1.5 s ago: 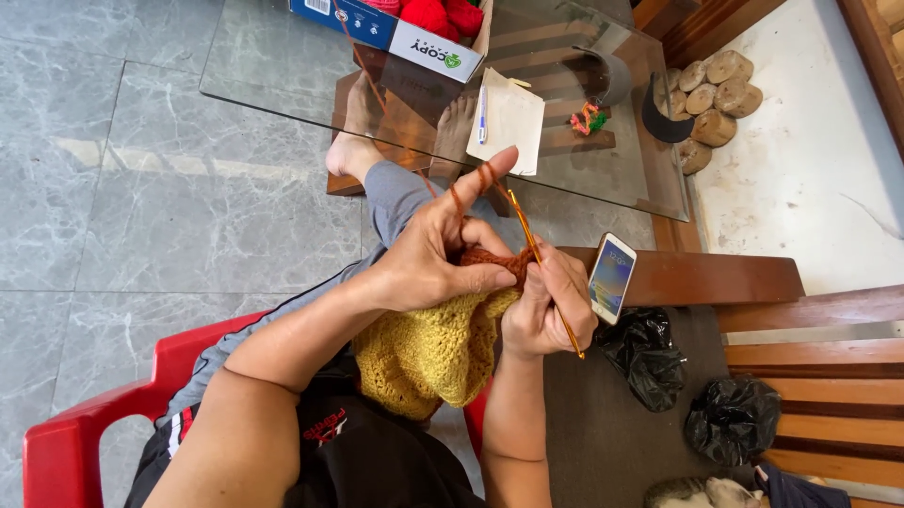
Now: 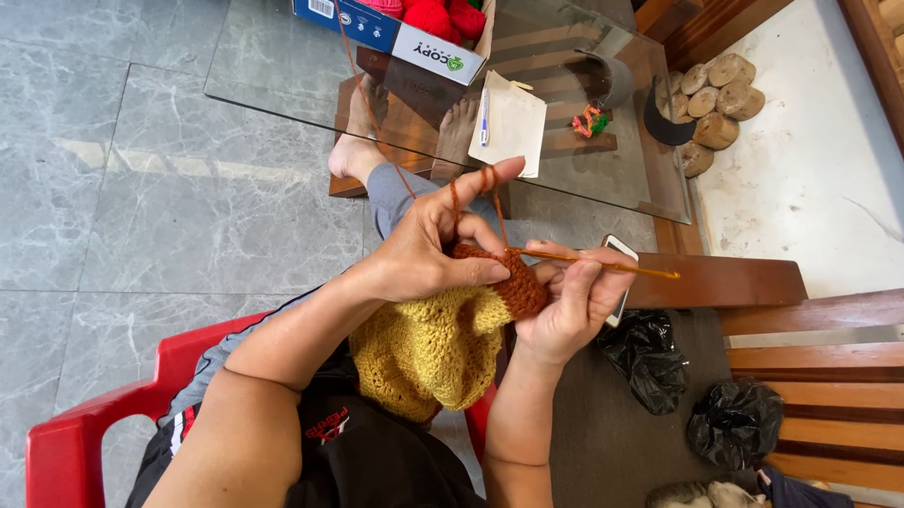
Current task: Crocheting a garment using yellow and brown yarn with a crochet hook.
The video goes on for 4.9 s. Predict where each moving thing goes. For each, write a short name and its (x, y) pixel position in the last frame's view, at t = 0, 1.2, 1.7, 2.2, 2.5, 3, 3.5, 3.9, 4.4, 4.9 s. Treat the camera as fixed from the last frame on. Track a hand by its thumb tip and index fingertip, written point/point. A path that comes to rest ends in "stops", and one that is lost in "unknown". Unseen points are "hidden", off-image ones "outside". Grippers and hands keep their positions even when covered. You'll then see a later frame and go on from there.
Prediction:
gold crochet hook: (593, 262) (601, 290) (567, 281) (573, 262) (589, 264) (532, 281) (572, 280) (603, 295) (530, 280) (533, 297)
yellow and brown crocheted piece: (435, 336) (437, 341) (437, 339) (440, 333) (440, 335) (430, 334) (443, 334) (457, 340) (434, 339) (429, 344)
brown yarn strand: (455, 198) (459, 212) (449, 204) (453, 210) (449, 209) (454, 200) (457, 212) (446, 195) (458, 212) (460, 223)
left hand: (509, 279)/(517, 163) (495, 282)/(529, 194) (517, 276)/(511, 173) (500, 275)/(525, 208) (491, 266)/(517, 215) (505, 264)/(523, 190) (509, 275)/(522, 229) (489, 223)/(461, 234) (521, 269)/(504, 158) (520, 286)/(520, 182)
right hand: (598, 263)/(592, 261) (605, 292)/(601, 289) (552, 269)/(565, 270) (579, 265)/(580, 259) (593, 261)/(593, 259) (516, 273)/(531, 276) (555, 270)/(565, 269) (607, 289)/(604, 291) (516, 276)/(535, 281) (520, 295)/(540, 295)

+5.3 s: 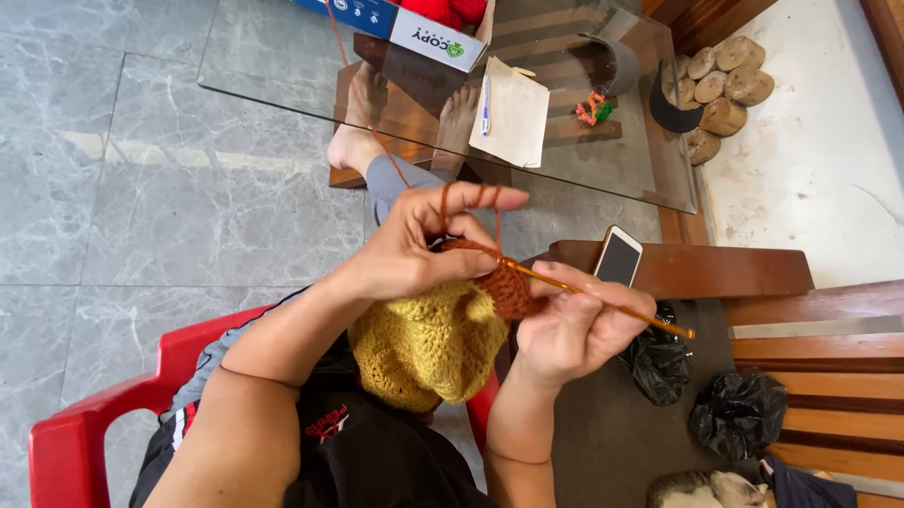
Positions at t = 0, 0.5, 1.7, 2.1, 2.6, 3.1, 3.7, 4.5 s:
gold crochet hook: (596, 296) (534, 281) (598, 271) (585, 278) (596, 275) (588, 270) (533, 273) (594, 280)
brown yarn strand: (445, 200) (459, 207) (436, 176) (460, 206) (454, 192) (452, 191) (445, 192) (441, 194)
left hand: (498, 264)/(524, 193) (517, 263)/(525, 180) (476, 201)/(479, 178) (504, 309)/(492, 132) (495, 285)/(497, 146) (505, 277)/(506, 149) (497, 271)/(493, 141) (494, 259)/(508, 176)
right hand: (599, 298)/(597, 294) (521, 272)/(534, 274) (609, 273)/(603, 271) (580, 277)/(589, 271) (594, 272)/(598, 272) (586, 271)/(606, 257) (527, 259)/(535, 267) (591, 275)/(594, 273)

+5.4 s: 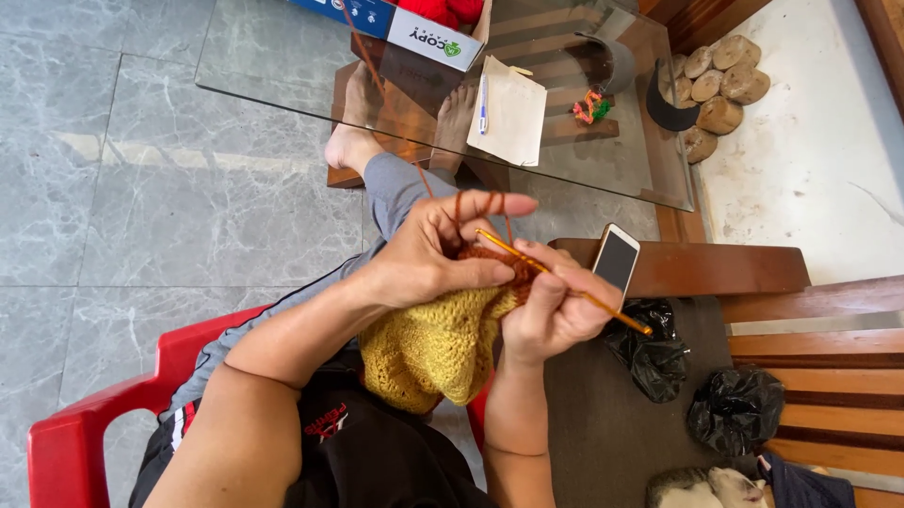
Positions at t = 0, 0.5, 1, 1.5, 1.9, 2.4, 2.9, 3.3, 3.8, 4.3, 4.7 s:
gold crochet hook: (564, 282) (601, 282) (534, 282) (550, 282) (577, 289) (619, 312) (537, 292) (543, 298) (584, 297) (573, 281) (590, 286)
yellow and brown crocheted piece: (434, 336) (448, 330) (429, 333) (431, 327) (436, 330) (457, 344) (431, 340) (429, 329) (426, 332) (433, 333) (434, 331)
brown yarn strand: (458, 206) (427, 195) (457, 198) (450, 192) (454, 202) (442, 194) (436, 208) (440, 187) (441, 191) (456, 209) (442, 201)
left hand: (512, 282)/(530, 204) (435, 251)/(494, 232) (507, 270)/(513, 159) (509, 258)/(516, 161) (518, 264)/(529, 195) (484, 230)/(479, 228) (512, 267)/(461, 133) (491, 270)/(492, 136) (497, 263)/(516, 169) (503, 289)/(535, 200) (489, 273)/(520, 201)
right hand: (554, 276)/(568, 274) (613, 289)/(606, 283) (527, 279)/(542, 283) (546, 280)/(549, 282) (576, 291)/(584, 292) (637, 311)/(629, 307) (524, 286)/(546, 291) (536, 299)/(554, 299) (578, 290)/(589, 289) (577, 280)/(578, 277) (597, 283)/(595, 283)

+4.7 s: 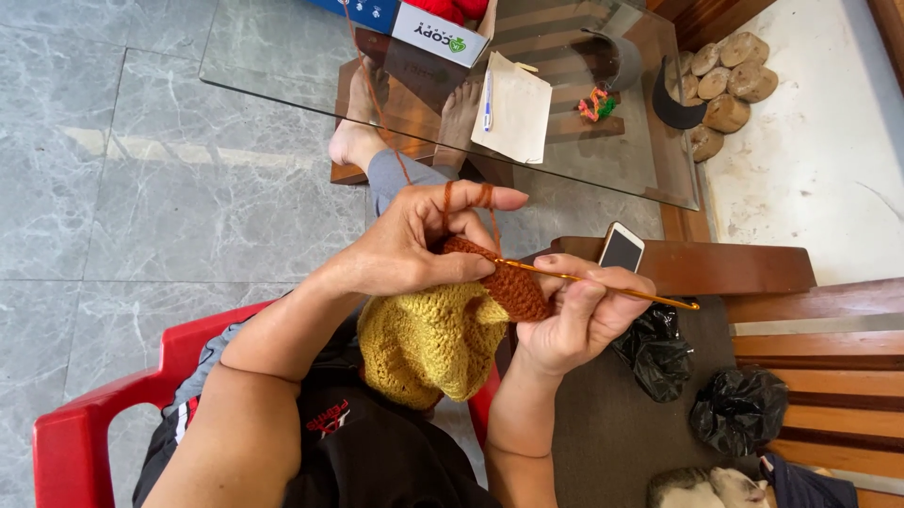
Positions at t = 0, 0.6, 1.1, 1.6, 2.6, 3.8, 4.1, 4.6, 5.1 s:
gold crochet hook: (596, 284) (514, 283) (594, 289) (595, 270) (588, 283) (546, 279) (594, 312) (543, 273) (574, 315)
brown yarn strand: (448, 198) (447, 195) (450, 197) (464, 207) (467, 207) (443, 178) (443, 178) (455, 204) (453, 184)
left hand: (494, 270)/(526, 197) (507, 267)/(520, 178) (504, 270)/(526, 211) (514, 282)/(540, 211) (509, 325)/(504, 143) (504, 255)/(476, 124) (506, 258)/(491, 127) (520, 258)/(507, 151) (493, 248)/(520, 169)
right hand: (603, 281)/(601, 281) (501, 272)/(510, 285) (601, 291)/(604, 288) (602, 271)/(596, 268) (590, 282)/(590, 282) (541, 273)/(537, 277) (592, 309)/(605, 303) (534, 269)/(549, 270) (568, 318)/(584, 313)

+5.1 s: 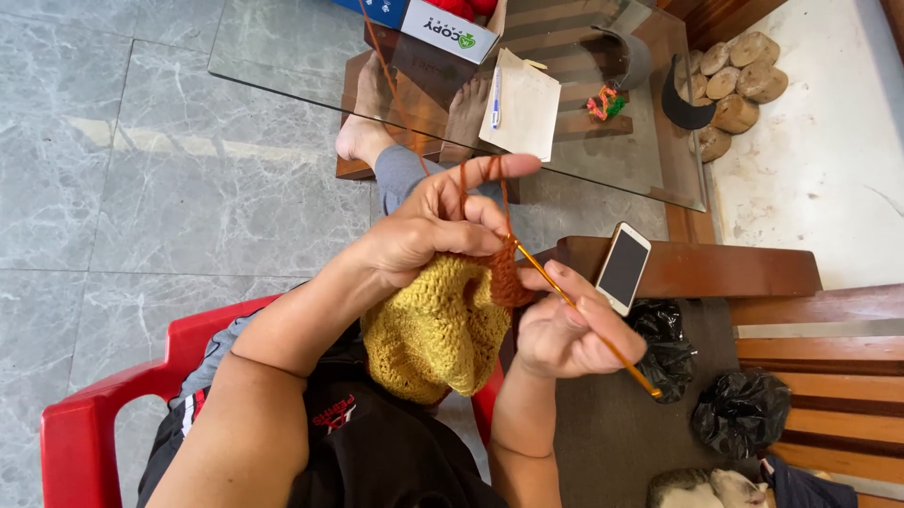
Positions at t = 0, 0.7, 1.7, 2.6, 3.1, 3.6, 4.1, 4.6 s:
gold crochet hook: (583, 315) (583, 272) (597, 267) (522, 261) (594, 283) (615, 291) (592, 311) (596, 309)
yellow and brown crocheted piece: (441, 319) (443, 327) (448, 322) (435, 319) (444, 325) (457, 329) (449, 334) (445, 330)
brown yarn strand: (463, 181) (463, 186) (453, 186) (450, 181) (456, 199) (459, 196) (473, 210) (470, 195)
left hand: (503, 246)/(531, 166) (529, 260)/(528, 153) (503, 255)/(526, 184) (514, 248)/(522, 160) (513, 264)/(526, 217) (507, 242)/(497, 238) (539, 289)/(540, 179) (520, 273)/(543, 195)
right hand: (578, 317)/(594, 312) (582, 273)/(582, 269) (613, 267)/(614, 267) (512, 263)/(528, 274) (604, 291)/(606, 286) (632, 298)/(632, 296) (592, 302)/(615, 318) (604, 319)/(615, 320)

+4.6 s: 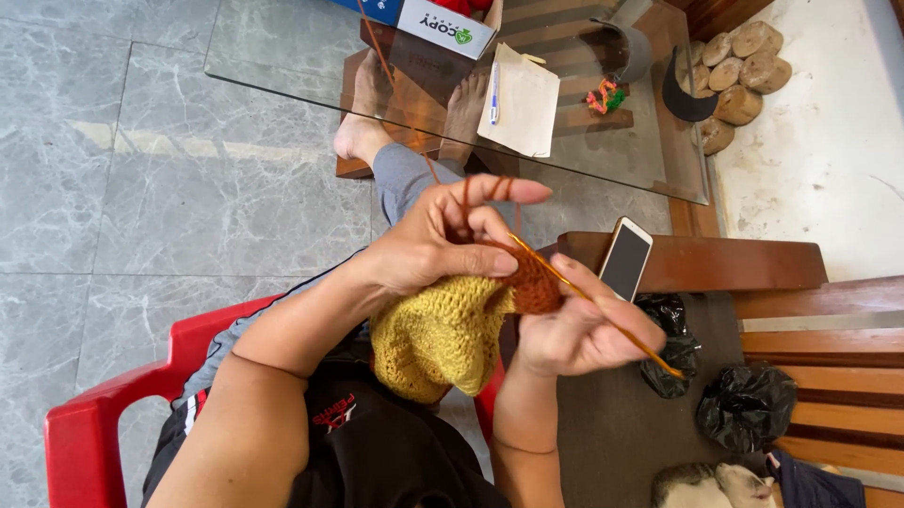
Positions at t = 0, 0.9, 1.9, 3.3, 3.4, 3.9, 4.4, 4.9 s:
gold crochet hook: (595, 305) (602, 284) (576, 302) (613, 305) (612, 292) (583, 282) (488, 165) (493, 144)
yellow and brown crocheted piece: (444, 327) (453, 328) (446, 332) (432, 329) (433, 329) (435, 337) (389, 297) (363, 284)
brown yarn strand: (466, 192) (459, 205) (461, 194) (463, 197) (460, 193) (482, 232) (308, 130) (400, 142)
left hand: (517, 270)/(540, 191) (513, 270)/(509, 255) (530, 273)/(489, 128) (489, 286)/(544, 194) (515, 273)/(541, 171) (515, 267)/(505, 263) (387, 160)/(350, 162) (454, 150)/(450, 153)
right hand: (602, 314)/(614, 315) (615, 282)/(619, 283) (568, 296)/(589, 301) (629, 302)/(629, 303) (625, 292)/(632, 288) (579, 281)/(580, 266) (512, 354)/(512, 333) (423, 260)/(452, 209)

